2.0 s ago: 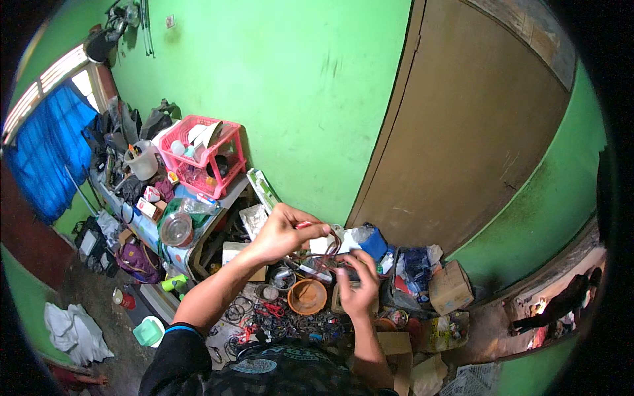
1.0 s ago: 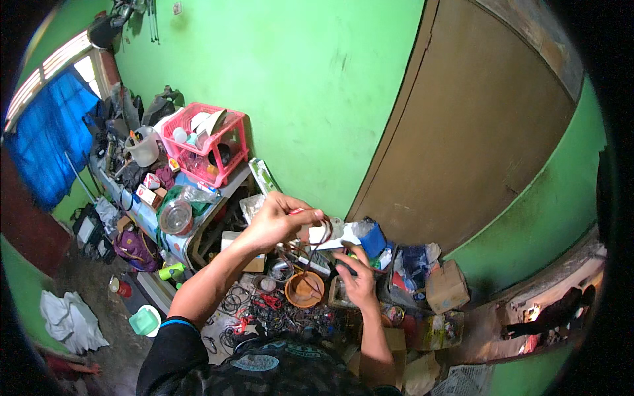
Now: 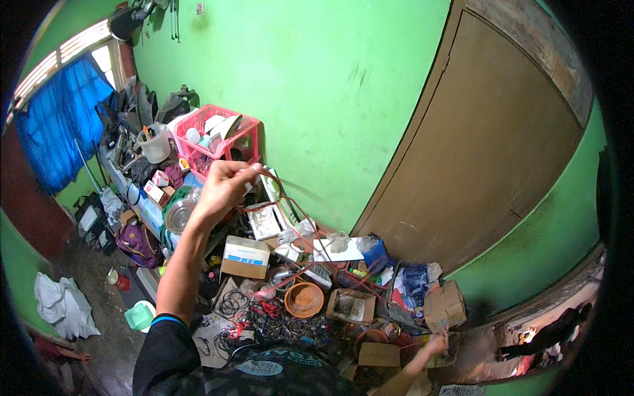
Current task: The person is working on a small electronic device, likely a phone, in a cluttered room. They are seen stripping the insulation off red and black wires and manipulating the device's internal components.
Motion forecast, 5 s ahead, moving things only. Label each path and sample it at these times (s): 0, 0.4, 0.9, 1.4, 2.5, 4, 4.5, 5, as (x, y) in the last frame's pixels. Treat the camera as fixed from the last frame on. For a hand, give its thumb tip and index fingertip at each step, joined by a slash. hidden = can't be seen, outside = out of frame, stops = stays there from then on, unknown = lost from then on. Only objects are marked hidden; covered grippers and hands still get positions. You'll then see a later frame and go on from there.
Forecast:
coil of red and black wire: (266, 192) (326, 249) (216, 194) (317, 238) (255, 195) (327, 254) (333, 262) (344, 274)
left hand: (258, 163)/(254, 184) (344, 239)/(329, 251) (199, 168)/(198, 184) (325, 214)/(311, 232) (247, 168)/(246, 182) (317, 248)/(322, 258) (325, 244)/(332, 251) (342, 269)/(337, 274)
right hand: (443, 328)/(444, 323) (336, 261)/(336, 244) (425, 313)/(429, 310) (313, 270)/(327, 252) (451, 342)/(451, 338) (373, 258)/(375, 255) (341, 280)/(349, 276) (357, 256)/(359, 249)

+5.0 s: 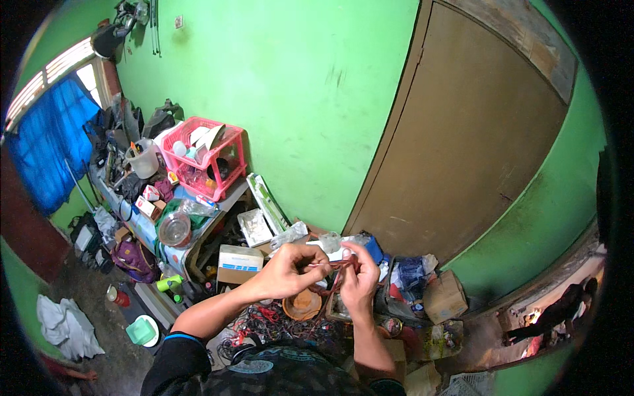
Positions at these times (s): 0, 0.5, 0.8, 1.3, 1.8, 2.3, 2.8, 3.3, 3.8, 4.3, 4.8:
coil of red and black wire: (332, 271) (312, 270) (291, 263) (258, 236) (330, 266) (331, 268) (236, 212) (305, 248) (249, 226) (306, 252) (254, 224)
left hand: (328, 267)/(323, 271) (296, 262)/(297, 260) (281, 252)/(279, 254) (255, 218)/(248, 226) (335, 250)/(333, 251) (340, 249)/(336, 254) (234, 188)/(233, 196) (312, 228)/(309, 232) (245, 199)/(242, 207) (309, 229)/(308, 234) (257, 200)/(250, 208)
right hand: (344, 253)/(345, 247) (383, 275)/(390, 273) (421, 269)/(425, 271) (429, 291)/(441, 288) (327, 267)/(346, 252) (310, 280)/(313, 269) (454, 319)/(459, 315) (335, 274)/(332, 271) (430, 346)/(437, 344) (341, 280)/(337, 277) (430, 338)/(440, 335)

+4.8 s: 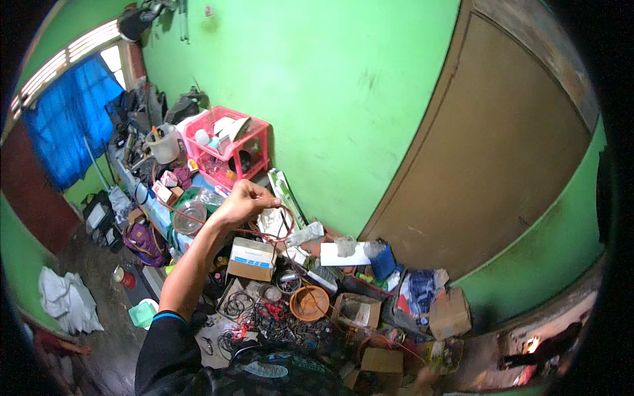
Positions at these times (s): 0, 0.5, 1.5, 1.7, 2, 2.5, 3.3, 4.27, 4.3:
coil of red and black wire: (272, 224) (329, 254) (262, 217) (270, 222) (248, 181) (324, 259) (338, 280) (344, 285) (344, 286)
left hand: (279, 201)/(271, 208) (340, 232)/(332, 241) (270, 194)/(267, 200) (278, 202)/(272, 207) (247, 155)/(245, 163) (336, 236)/(328, 241) (326, 268)/(340, 268) (349, 278)/(352, 275) (350, 281)/(353, 277)
right hand: (431, 354)/(441, 352) (344, 282)/(342, 279) (435, 352)/(438, 349) (423, 355)/(427, 352) (417, 353)/(423, 351) (331, 280)/(331, 267) (372, 262)/(377, 259) (353, 279)/(367, 276) (355, 276)/(367, 275)

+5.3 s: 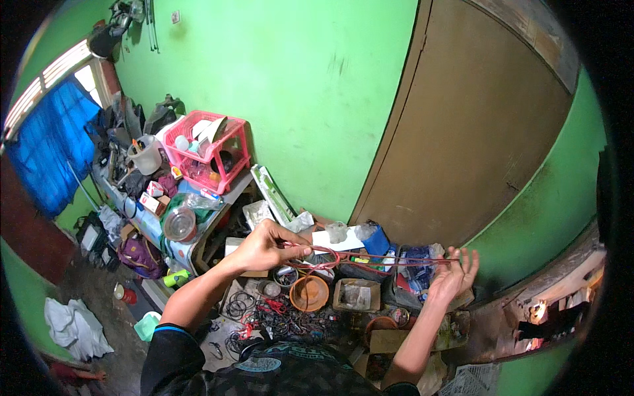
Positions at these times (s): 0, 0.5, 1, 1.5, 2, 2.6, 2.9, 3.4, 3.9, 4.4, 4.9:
coil of red and black wire: (318, 257) (240, 213) (250, 200) (322, 246) (316, 239) (241, 214) (291, 223) (311, 245) (302, 236) (262, 191) (232, 198)
left hand: (306, 249)/(308, 246) (239, 201)/(238, 203) (237, 187)/(236, 188) (322, 226)/(319, 229) (316, 218)/(315, 223) (233, 192)/(233, 195) (286, 203)/(284, 206) (314, 224)/(311, 227) (297, 227)/(297, 224) (248, 170)/(250, 170) (233, 177)/(230, 177)
right hand: (454, 254)/(467, 251) (474, 279)/(481, 282) (427, 321)/(437, 306) (326, 267)/(340, 251) (357, 271)/(356, 267) (476, 331)/(478, 331) (402, 281)/(412, 268) (333, 257)/(330, 241) (408, 271)/(404, 266) (494, 307)/(493, 305) (465, 324)/(465, 325)

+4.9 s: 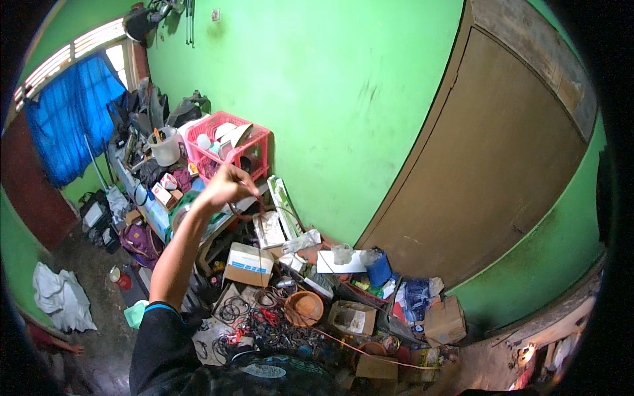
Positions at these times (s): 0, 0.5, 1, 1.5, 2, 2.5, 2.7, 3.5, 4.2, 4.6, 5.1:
coil of red and black wire: (248, 207) (219, 165) (220, 150) (324, 234) (324, 228) (269, 170) (307, 218) (330, 307) (343, 305) (350, 307) (339, 313)
left hand: (255, 188)/(252, 188) (212, 141)/(210, 140) (188, 122)/(188, 128) (313, 204)/(309, 210) (315, 201)/(311, 206) (250, 152)/(253, 159) (299, 191)/(296, 196) (328, 301)/(334, 296) (342, 300)/(341, 300) (344, 299)/(345, 301) (343, 307)/(341, 310)
right hand: (453, 356)/(453, 357) (458, 345)/(458, 343) (432, 354)/(437, 352) (315, 268)/(326, 249) (392, 292)/(394, 291) (401, 367)/(406, 366) (379, 350)/(386, 345) (352, 301)/(350, 299) (357, 301)/(361, 296) (352, 308)/(362, 304) (355, 300)/(356, 296)

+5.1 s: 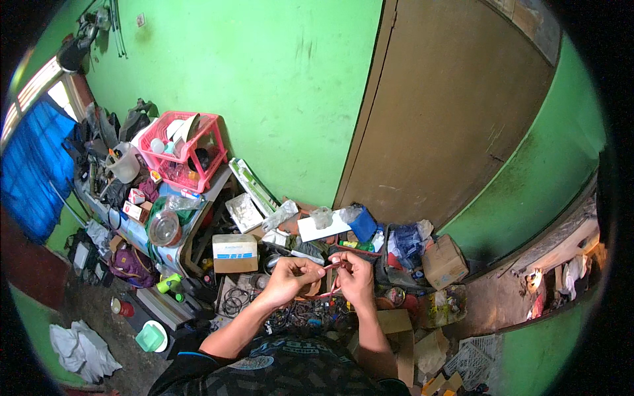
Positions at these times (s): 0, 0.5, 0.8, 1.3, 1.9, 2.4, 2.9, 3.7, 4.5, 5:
coil of red and black wire: (322, 280) (307, 277) (304, 270) (266, 256) (300, 248) (276, 234) (296, 247) (245, 226) (284, 231) (304, 231)
left hand: (322, 274)/(322, 277) (296, 271)/(297, 271) (291, 260)/(292, 262) (254, 244)/(253, 247) (288, 235)/(286, 240) (258, 219)/(259, 225) (291, 227)/(288, 231) (230, 205)/(227, 209) (273, 210)/(272, 215) (297, 207)/(294, 210)
right hand: (336, 263)/(336, 258) (366, 271)/(375, 271) (389, 256)/(392, 257) (413, 276)/(428, 273) (363, 280)/(367, 265) (388, 263)/(386, 258) (386, 272)/(398, 257) (436, 298)/(437, 294) (383, 270)/(380, 262) (388, 288)/(397, 275)

